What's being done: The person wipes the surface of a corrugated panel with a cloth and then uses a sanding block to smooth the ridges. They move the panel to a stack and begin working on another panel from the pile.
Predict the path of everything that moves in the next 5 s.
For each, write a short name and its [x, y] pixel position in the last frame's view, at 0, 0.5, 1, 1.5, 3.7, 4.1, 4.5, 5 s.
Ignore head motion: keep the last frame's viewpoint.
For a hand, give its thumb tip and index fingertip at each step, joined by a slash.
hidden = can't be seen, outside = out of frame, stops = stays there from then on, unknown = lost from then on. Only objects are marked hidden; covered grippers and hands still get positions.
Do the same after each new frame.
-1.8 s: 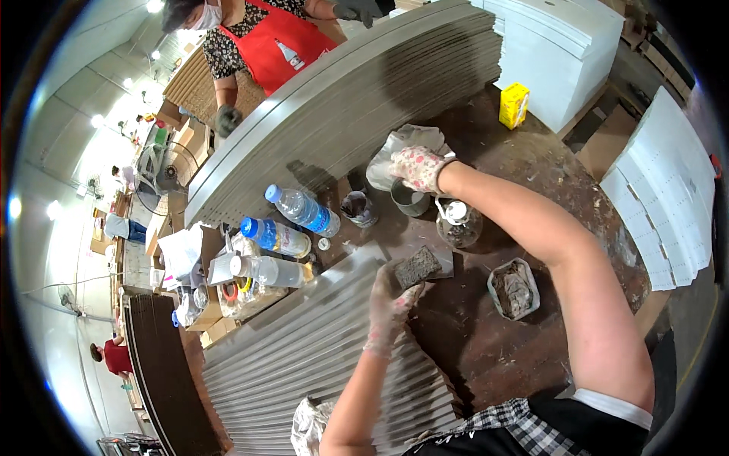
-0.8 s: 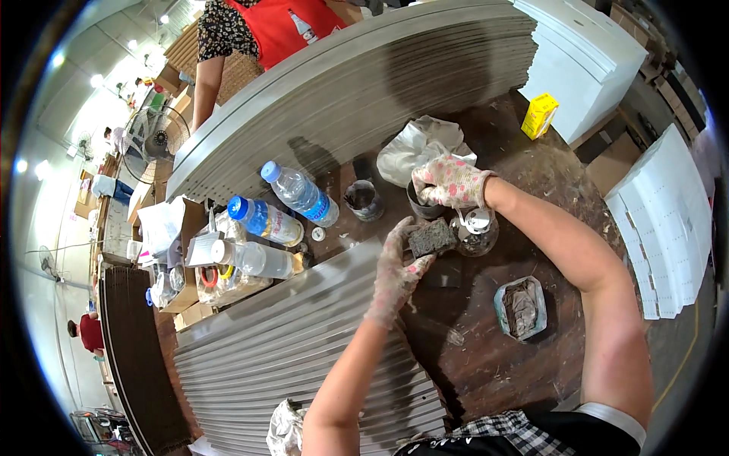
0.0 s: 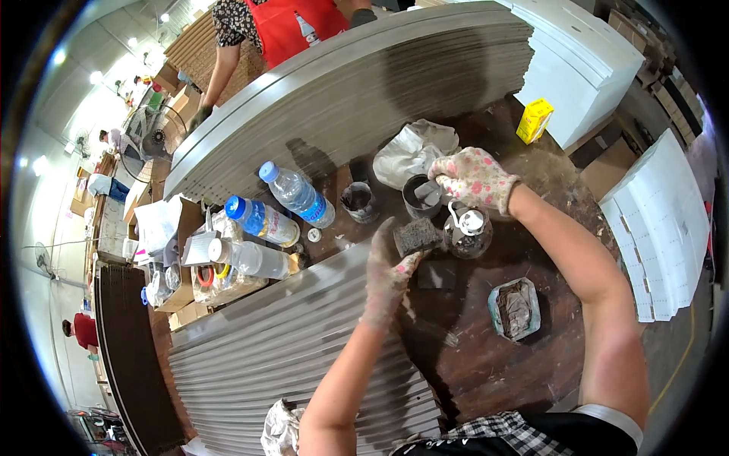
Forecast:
gray sanding sponge block: [417, 236] [413, 226] [412, 225] [412, 213] [398, 265] [396, 269] [423, 301] [407, 296]
metal putty spatula: [427, 189] [426, 176] [433, 185] [429, 192] [431, 288] [421, 302] [450, 249] [420, 292]
left hand: [420, 254]/[397, 224] [417, 242]/[394, 219] [412, 242]/[391, 214] [412, 228]/[394, 203] [382, 277]/[402, 256] [382, 274]/[399, 255] [416, 308]/[424, 274] [396, 302]/[413, 279]
right hand: [442, 185]/[436, 178] [449, 182]/[441, 170] [448, 188]/[439, 180] [457, 177]/[446, 176] [470, 309]/[455, 307] [457, 322]/[447, 317] [481, 233]/[466, 232] [450, 273]/[438, 277]

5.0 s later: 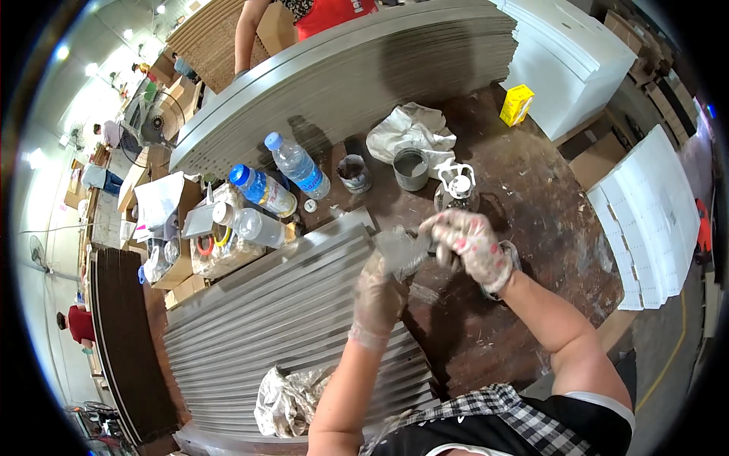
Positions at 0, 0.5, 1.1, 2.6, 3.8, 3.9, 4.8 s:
gray sanding sponge block: [398, 252] [401, 257] [385, 290] [398, 351] [238, 373] [228, 356] [167, 342]
metal putty spatula: [410, 247] [427, 159] [422, 154] hidden hidden hidden hidden
stained white cloth: [288, 401] [288, 401] [288, 401] [288, 401] [261, 449] [260, 445] [300, 445]
left hand: [387, 255]/[403, 238] [392, 266]/[401, 241] [367, 295]/[373, 279] [366, 380]/[330, 356] [262, 444]/[257, 438] [263, 445]/[260, 440] [301, 445]/[305, 448]
right hand: [437, 226]/[426, 232] [439, 151]/[431, 145] [460, 192]/[456, 171] [410, 336]/[379, 336] [240, 380]/[237, 362] [229, 364]/[229, 347] [172, 347]/[166, 342]

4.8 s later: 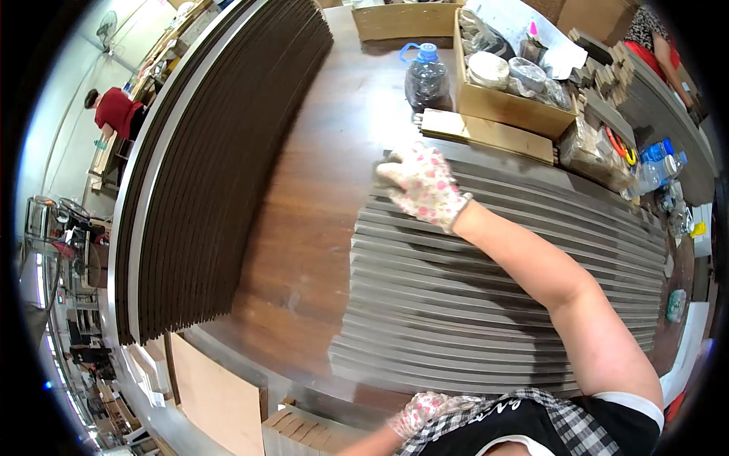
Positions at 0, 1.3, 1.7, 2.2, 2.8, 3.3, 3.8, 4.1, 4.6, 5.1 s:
gray sanding sponge block: [386, 177] [537, 212] [524, 206] [595, 229] [636, 241] [659, 266] [642, 253] [622, 249] [497, 220] [421, 209]
stained white cloth: [458, 405] [448, 405] [465, 407] [490, 406] hidden hidden [493, 412] [485, 413] [441, 410] [442, 401]
left hand: [448, 404]/[446, 408] [432, 404]/[438, 397] [440, 410]/[449, 399] [465, 406]/[475, 392] [478, 394]/[487, 380] [480, 396]/[490, 382] [464, 411]/[480, 399] [453, 416]/[467, 396] [414, 411]/[422, 391] [417, 408]/[422, 388]
right hand: [390, 190]/[383, 175] [541, 230]/[543, 206] [523, 228]/[528, 204] [591, 248]/[601, 229] [631, 256]/[639, 241] [654, 271]/[664, 263] [640, 263]/[649, 252] [621, 264]/[629, 247] [504, 238]/[506, 216] [435, 224]/[426, 197]

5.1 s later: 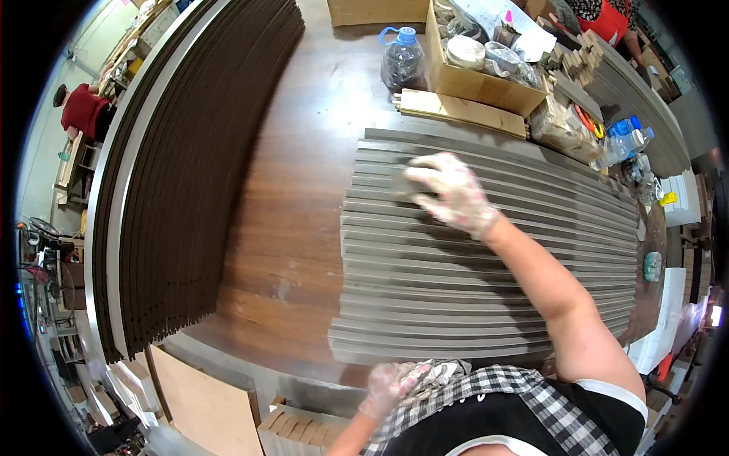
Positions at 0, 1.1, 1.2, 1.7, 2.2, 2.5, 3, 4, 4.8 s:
gray sanding sponge block: [404, 185] [398, 191] [467, 202] [488, 202] [548, 216] [624, 233] [550, 224] [568, 232] [476, 230]
stained white cloth: [441, 373] [439, 375] [438, 376] [429, 377] [410, 377] [406, 373] [412, 370] [407, 373] [388, 367]
left hand: [416, 384]/[418, 363] [421, 383]/[424, 368] [419, 385]/[423, 367] [407, 376]/[407, 364] [395, 372]/[387, 357] [401, 370]/[377, 354] [397, 368]/[384, 354] [397, 373]/[377, 359] [371, 366]/[359, 353]
right hand: [418, 199]/[410, 172] [406, 209]/[401, 181] [478, 220]/[476, 194] [491, 221]/[495, 198] [548, 232]/[554, 212] [623, 246]/[629, 231] [549, 242]/[558, 219] [571, 249]/[576, 228] [481, 251]/[483, 226]

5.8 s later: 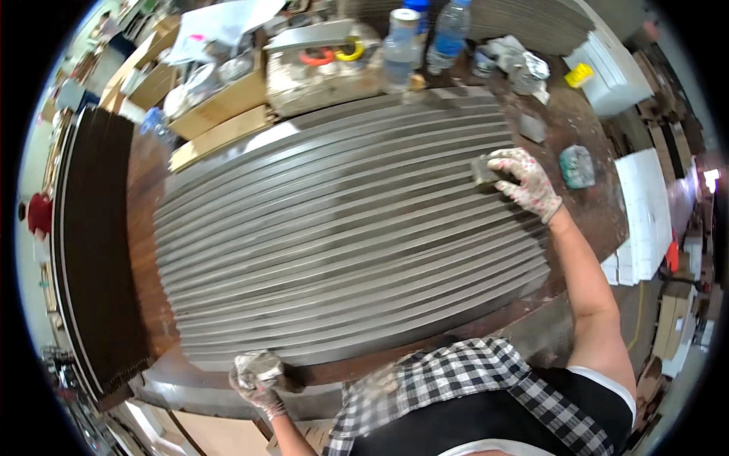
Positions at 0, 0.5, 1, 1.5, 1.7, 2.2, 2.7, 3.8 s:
gray sanding sponge block: [486, 170] [333, 209] [164, 291] [411, 231] [518, 196] [238, 271] [181, 292] [196, 291]
stained white cloth: [260, 369] [258, 364] [272, 383] [252, 368] [252, 363] [256, 370] [270, 375] [255, 370]
left hand: [253, 370]/[231, 366] [251, 367]/[233, 362] [261, 384]/[242, 377] [240, 370]/[222, 368] [250, 368]/[225, 365] [242, 370]/[227, 366] [255, 376]/[236, 370] [241, 367]/[224, 365]
right hand: [500, 185]/[493, 166] [354, 224]/[338, 201] [174, 295]/[161, 288] [433, 240]/[405, 216] [530, 211]/[521, 187] [257, 283]/[235, 264] [195, 298]/[178, 290] [213, 299]/[197, 287]

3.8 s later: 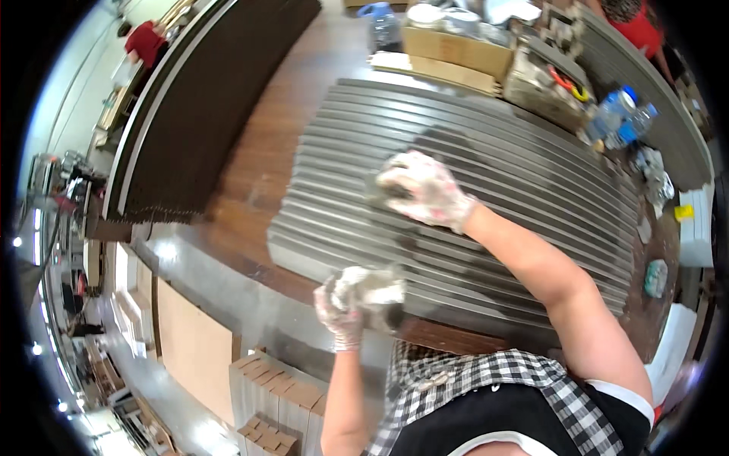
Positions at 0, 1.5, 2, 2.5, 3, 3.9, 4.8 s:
gray sanding sponge block: [383, 188] [512, 218] [464, 210] [497, 221] [603, 265] [615, 259] [519, 221]
stained white cloth: [370, 293] [349, 274] [359, 273] [350, 269] [336, 267] [335, 268] [378, 288]
left hand: [352, 285]/[334, 276] [337, 278]/[313, 268] [338, 277]/[324, 268] [343, 281]/[312, 263] [325, 274]/[302, 263] [329, 276]/[301, 264] [352, 288]/[335, 278]
right hand: [398, 205]/[391, 185] [519, 240]/[525, 222] [472, 231]/[470, 212] [499, 242]/[505, 223] [601, 278]/[608, 265] [608, 265]/[618, 256] [518, 236]/[518, 215]

